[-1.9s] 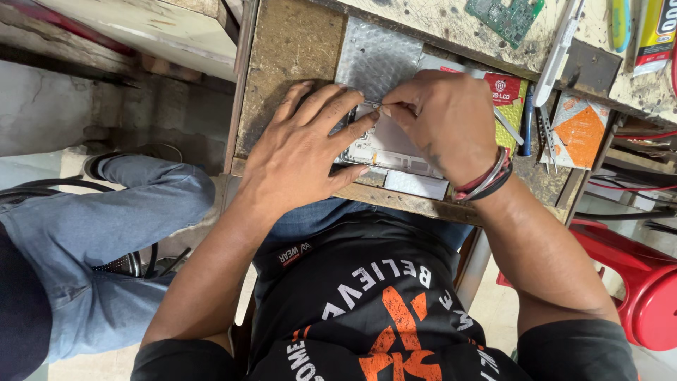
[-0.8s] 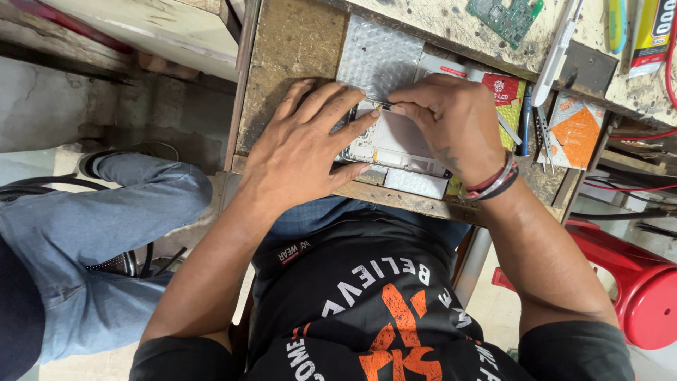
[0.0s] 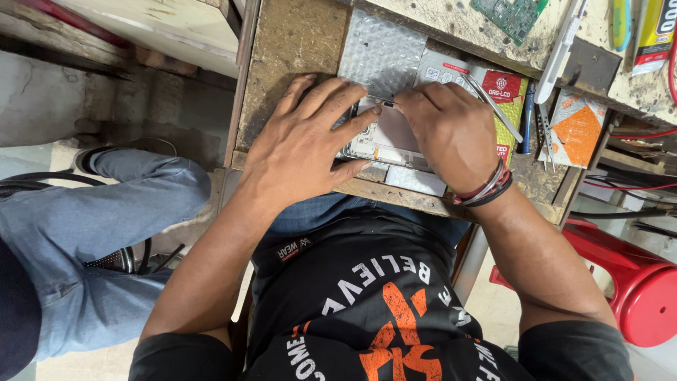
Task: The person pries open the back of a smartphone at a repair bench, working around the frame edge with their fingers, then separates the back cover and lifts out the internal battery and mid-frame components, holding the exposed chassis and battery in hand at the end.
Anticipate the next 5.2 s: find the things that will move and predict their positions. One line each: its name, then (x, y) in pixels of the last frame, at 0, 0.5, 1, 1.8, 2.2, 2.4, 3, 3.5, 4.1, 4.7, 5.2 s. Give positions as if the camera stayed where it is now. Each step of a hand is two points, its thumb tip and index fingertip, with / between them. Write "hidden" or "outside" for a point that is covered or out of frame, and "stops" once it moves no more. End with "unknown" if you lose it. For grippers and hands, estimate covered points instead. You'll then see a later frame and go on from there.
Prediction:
opened silver smartphone chassis: (397, 134) (396, 130) (397, 129) (434, 156) (468, 141) (488, 141) (522, 141) (526, 146) (532, 148) stops
left hand: (369, 165)/(373, 110) (367, 161)/(372, 106) (368, 160)/(373, 105) (403, 183)/(408, 118) (457, 125)/(466, 103) (475, 113)/(488, 102) (510, 113)/(517, 108) (512, 122)/(522, 113) (519, 123)/(532, 109) (521, 119)/(530, 106) (516, 118)/(525, 106)
right hand: (411, 111)/(403, 100) (415, 110)/(403, 91) (410, 104)/(402, 92) (438, 126)/(437, 115) (481, 116)/(479, 107) (500, 117)/(499, 110) (538, 126)/(532, 114) (540, 130)/(538, 120) (547, 133)/(543, 118) stops

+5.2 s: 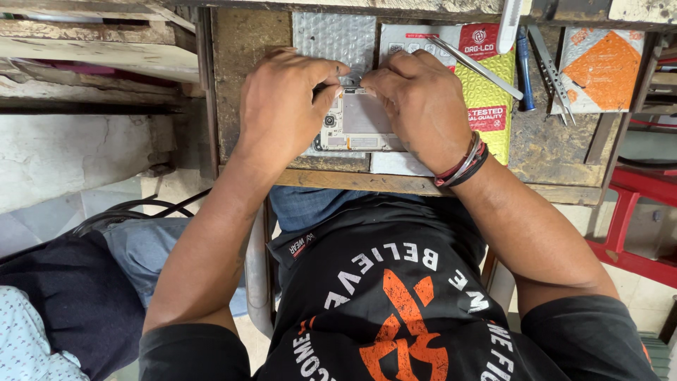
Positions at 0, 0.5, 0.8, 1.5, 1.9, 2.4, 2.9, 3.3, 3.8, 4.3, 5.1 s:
opened silver smartphone chassis: (366, 119) (363, 118) (299, 125) (220, 105) (209, 100) (227, 123) (224, 127) (216, 147) (218, 160) (222, 162) (244, 154)
left hand: (338, 88)/(342, 74) (335, 101)/(330, 64) (283, 116)/(264, 68) (209, 112)/(185, 85) (199, 109)/(174, 90) (202, 108)/(190, 60) (200, 113)/(193, 68) (190, 130)/(181, 88) (195, 146)/(187, 102) (194, 141)/(182, 100) (214, 141)/(204, 98)
right hand: (380, 94)/(366, 83) (370, 90)/(362, 80) (331, 106)/(302, 86) (269, 104)/(239, 97) (261, 114)/(228, 102) (240, 88)/(217, 73) (223, 111)/(202, 83) (219, 135)/(210, 119) (216, 150)/(211, 138) (219, 154)/(204, 126) (233, 150)/(218, 119)

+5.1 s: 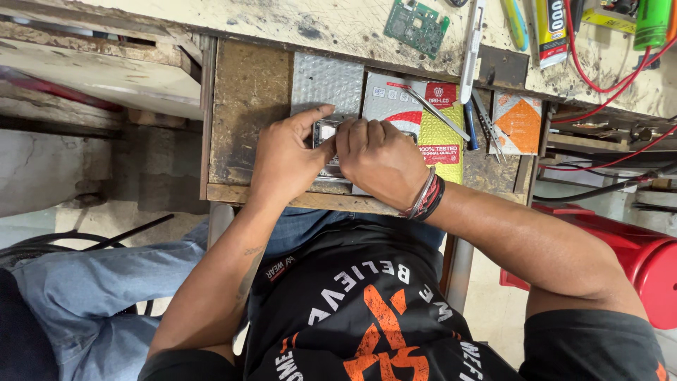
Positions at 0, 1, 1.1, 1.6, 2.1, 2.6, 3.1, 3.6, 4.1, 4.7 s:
opened silver smartphone chassis: (364, 151) (353, 151) (351, 151) (364, 146) (356, 148) (349, 151) (346, 149) (331, 149) stops
left hand: (335, 141)/(326, 108) (331, 140)/(329, 107) (329, 141)/(326, 109) (336, 136)/(336, 114) (331, 139)/(334, 121) (325, 142)/(324, 123) (321, 137)/(319, 109) (311, 139)/(302, 102) (306, 142)/(297, 104) (303, 142)/(295, 107)
right hand: (361, 146)/(358, 122) (373, 146)/(368, 125) (392, 137)/(391, 122) (527, 53)/(535, 37) (505, 24)/(516, 13) (498, 31)/(504, 27) (478, 87)/(480, 89) (320, 128)/(325, 120) (315, 131)/(318, 125) (315, 126)/(315, 117)

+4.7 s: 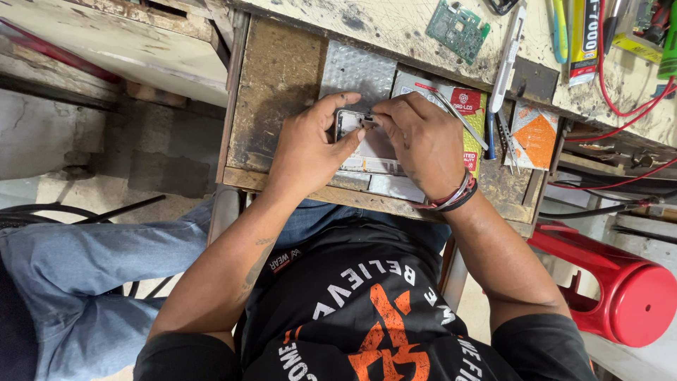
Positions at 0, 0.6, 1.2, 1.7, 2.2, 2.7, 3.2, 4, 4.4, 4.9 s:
opened silver smartphone chassis: (381, 145) (377, 147) (381, 147) (378, 147) (379, 150) (379, 151) (379, 151) (385, 146) (387, 145) (395, 148)
right hand: (377, 119)/(380, 110) (375, 132)/(374, 114) (383, 131)/(375, 115) (384, 136)/(373, 113) (382, 133)/(374, 115) (375, 129)/(372, 115) (373, 127)/(372, 118) (383, 140)/(385, 128) (387, 142)/(389, 125) (392, 131)/(393, 123)

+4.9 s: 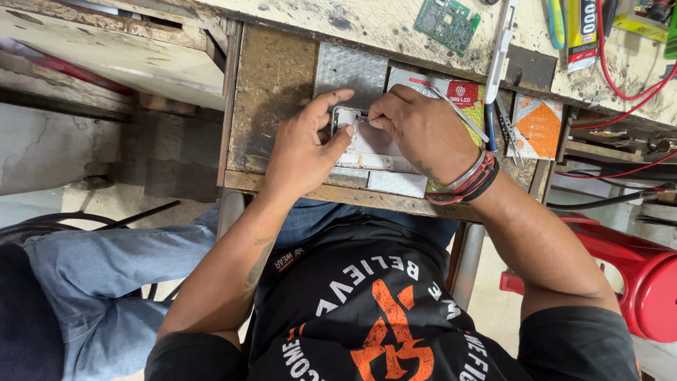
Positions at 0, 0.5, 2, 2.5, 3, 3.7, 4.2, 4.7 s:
left hand: (351, 129)/(351, 88) (350, 132)/(348, 98) (354, 128)/(352, 101) (354, 129)/(351, 102) (355, 128)/(353, 102) (357, 130)/(353, 115) (358, 130)/(356, 116) (363, 127)/(360, 115)

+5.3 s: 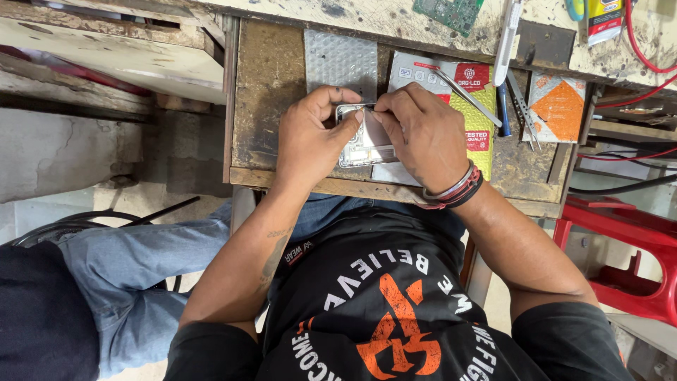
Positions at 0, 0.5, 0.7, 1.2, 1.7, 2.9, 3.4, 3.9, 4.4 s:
opened silver smartphone chassis: (383, 132) (384, 132) (384, 132) (387, 132) (385, 131) (385, 124) (386, 124) (389, 123) (398, 120)
bubble wrap sleeve: (341, 71) (341, 71) (341, 71) (341, 71) (341, 71) (341, 71) (341, 71) (300, 60) (311, 59)
left hand: (360, 115)/(357, 103) (361, 117)/(358, 103) (362, 116)/(359, 103) (359, 112)/(358, 98) (352, 111)/(355, 94) (351, 107)/(354, 90) (351, 107)/(354, 88) (350, 116)/(356, 91) (378, 114)/(368, 109)
right hand: (377, 117)/(383, 109) (378, 119)/(386, 107) (378, 117)/(385, 107) (379, 117)/(386, 110) (379, 119)/(388, 108) (385, 114)/(381, 94) (385, 113)/(382, 96) (391, 113)/(391, 100) (400, 124)/(394, 108)

